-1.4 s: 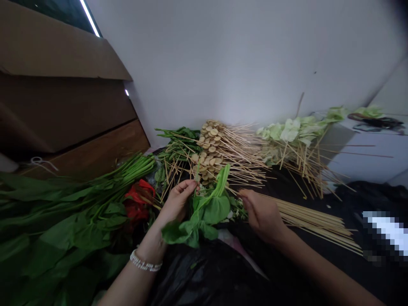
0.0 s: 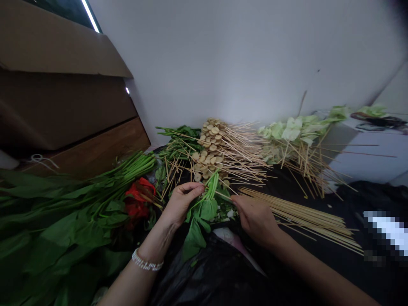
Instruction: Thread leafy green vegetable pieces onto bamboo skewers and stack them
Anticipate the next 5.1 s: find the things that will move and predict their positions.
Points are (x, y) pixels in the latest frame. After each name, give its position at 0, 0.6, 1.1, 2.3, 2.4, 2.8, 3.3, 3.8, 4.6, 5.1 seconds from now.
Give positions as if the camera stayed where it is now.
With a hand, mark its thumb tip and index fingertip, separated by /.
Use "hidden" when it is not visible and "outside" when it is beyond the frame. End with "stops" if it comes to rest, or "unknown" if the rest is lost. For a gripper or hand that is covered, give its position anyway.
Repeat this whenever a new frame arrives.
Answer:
bamboo skewer with leafy greens: (210, 202) (209, 204) (208, 204) (216, 213) (213, 223) (205, 236) (205, 236) (206, 234) (213, 204) (212, 204)
leafy green sprig: hidden hidden hidden hidden hidden hidden (179, 196) (180, 196) (199, 192) (201, 193)
left hand: (206, 188)/(204, 186) (211, 192)/(208, 190) (216, 199)/(213, 200) (192, 176)/(208, 186) (191, 176)/(205, 185) (198, 194)/(207, 190) (198, 203)/(205, 187) (200, 197)/(205, 196) (203, 186)/(203, 182) (205, 188)/(205, 183)
right hand: (238, 205)/(229, 202) (238, 206)/(228, 202) (235, 210)/(225, 208) (238, 211)/(234, 218) (236, 217)/(234, 224) (227, 233)/(229, 236) (226, 232)/(228, 236) (227, 231)/(228, 234) (236, 205)/(228, 203) (235, 205)/(228, 203)

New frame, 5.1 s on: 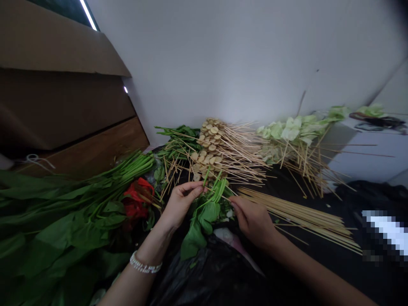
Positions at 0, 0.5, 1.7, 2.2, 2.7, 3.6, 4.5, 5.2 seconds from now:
bamboo skewer with leafy greens: (212, 204) (211, 204) (193, 245) (191, 265) (190, 272) (189, 265) (213, 203) (212, 205)
leafy green sprig: (223, 197) (223, 197) (223, 197) (223, 197) (235, 199) (273, 204) (201, 198) (200, 200)
left hand: (204, 189)/(205, 184) (204, 189)/(205, 184) (215, 202)/(221, 202) (233, 214)/(242, 218) unknown
right hand: (235, 205)/(227, 203) (234, 205)/(227, 204) (223, 245)/(214, 237) (218, 258)/(212, 250) (215, 260)/(213, 257) (215, 255)/(210, 250) (236, 202)/(230, 200) (235, 203)/(229, 203)

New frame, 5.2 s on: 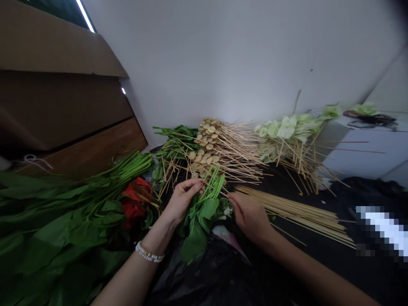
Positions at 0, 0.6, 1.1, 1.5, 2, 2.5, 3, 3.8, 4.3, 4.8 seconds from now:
bamboo skewer with leafy greens: (209, 202) (209, 202) (208, 204) (206, 205) (205, 208) (204, 213) (205, 211) (208, 211) (208, 211) (206, 214)
left hand: (204, 184)/(204, 182) (204, 186)/(204, 182) (205, 187)/(204, 185) (206, 190)/(204, 188) (215, 201)/(216, 197) (216, 205)/(217, 201) (215, 204)/(216, 197) (209, 196)/(206, 195) (211, 199)/(210, 195) (215, 209)/(213, 203)
right hand: (232, 201)/(226, 201) (231, 201)/(225, 201) (231, 202)/(224, 201) (230, 204)/(224, 204) (228, 206)/(221, 205) (227, 210)/(219, 208) (225, 206)/(220, 210) (227, 207)/(219, 208) (226, 207)/(219, 211) (226, 211)/(215, 212)

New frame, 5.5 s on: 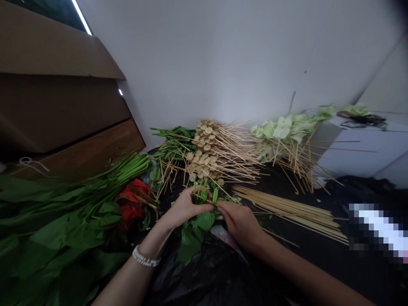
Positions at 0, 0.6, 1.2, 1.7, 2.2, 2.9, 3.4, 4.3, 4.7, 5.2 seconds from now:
bamboo skewer with leafy greens: (204, 215) (203, 212) (203, 214) (190, 192) (215, 82) (168, 93) (170, 128) (171, 131) stops
black plastic sheet: (207, 274) (207, 274) (207, 274) (207, 274) (207, 274) (207, 274) (207, 274) (197, 288) (200, 297) (204, 287)
left hand: (215, 209)/(211, 199) (209, 201)/(207, 192) (211, 209)/(211, 201) (194, 185)/(192, 178) (213, 199)/(212, 190) (214, 206)/(216, 205) (214, 206)/(216, 205) (177, 171)/(180, 168) (205, 226)/(209, 228) outside/(244, 276)
right hand: (221, 210)/(215, 212) (223, 208)/(214, 209) (223, 207)/(215, 206) (231, 193)/(228, 198) (263, 140)/(254, 139) (192, 118)/(188, 114) (188, 140)/(187, 142) (185, 275)/(176, 245) (191, 257)/(182, 245) (232, 240)/(232, 237)

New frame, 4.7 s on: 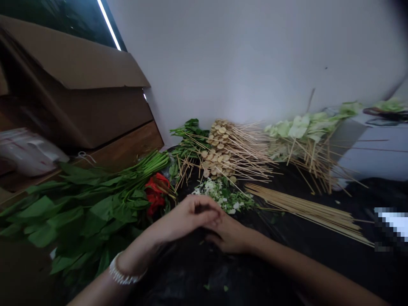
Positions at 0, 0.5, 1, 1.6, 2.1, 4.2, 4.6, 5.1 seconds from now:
black plastic sheet: (214, 270) (217, 264) (223, 272) (239, 268) (206, 267) stops
handful of long leafy stalks: hidden hidden hidden hidden (115, 192) (96, 149) (145, 218) (137, 227)
left hand: (220, 210)/(223, 212) outside/(254, 261) (258, 253)/(258, 231) (237, 264)/(248, 231) (223, 262)/(232, 249) (150, 134)/(143, 125) (194, 209)/(205, 193) (186, 218)/(192, 205)
right hand: (206, 239)/(198, 229) (243, 228)/(243, 227) (265, 230)/(260, 226) (292, 244)/(282, 248) (221, 227)/(213, 216) (217, 232)/(209, 223) (239, 211)/(225, 211) (234, 207)/(228, 204)

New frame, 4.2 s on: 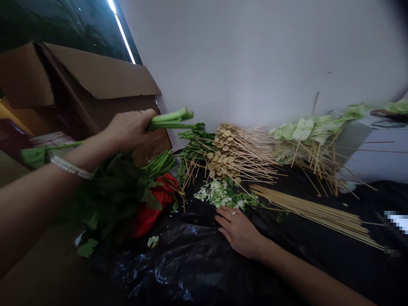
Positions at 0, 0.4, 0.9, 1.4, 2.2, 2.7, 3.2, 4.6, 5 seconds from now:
handful of long leafy stalks: (118, 149) (156, 210) (149, 217) (145, 202) (159, 207) (165, 204) (164, 204) stops
thick green stalk with leaves: hidden hidden hidden (205, 173) (240, 138) (241, 139) (233, 142) (220, 153) (221, 154)
left hand: (161, 136)/(156, 129) (199, 206)/(210, 191) (192, 213)/(197, 202) (194, 189)/(205, 182) (229, 195)/(230, 191) (225, 194)/(230, 191) (218, 190)/(224, 183) (198, 182)/(203, 178) (231, 200)/(239, 195)
right hand: (221, 228)/(214, 220) (242, 209)/(229, 208) (237, 204)/(231, 201) (237, 199)/(235, 199) (251, 181)/(252, 184) (252, 182)/(251, 183) (249, 185)/(249, 186) (240, 194)/(240, 195) (242, 200)/(240, 196)

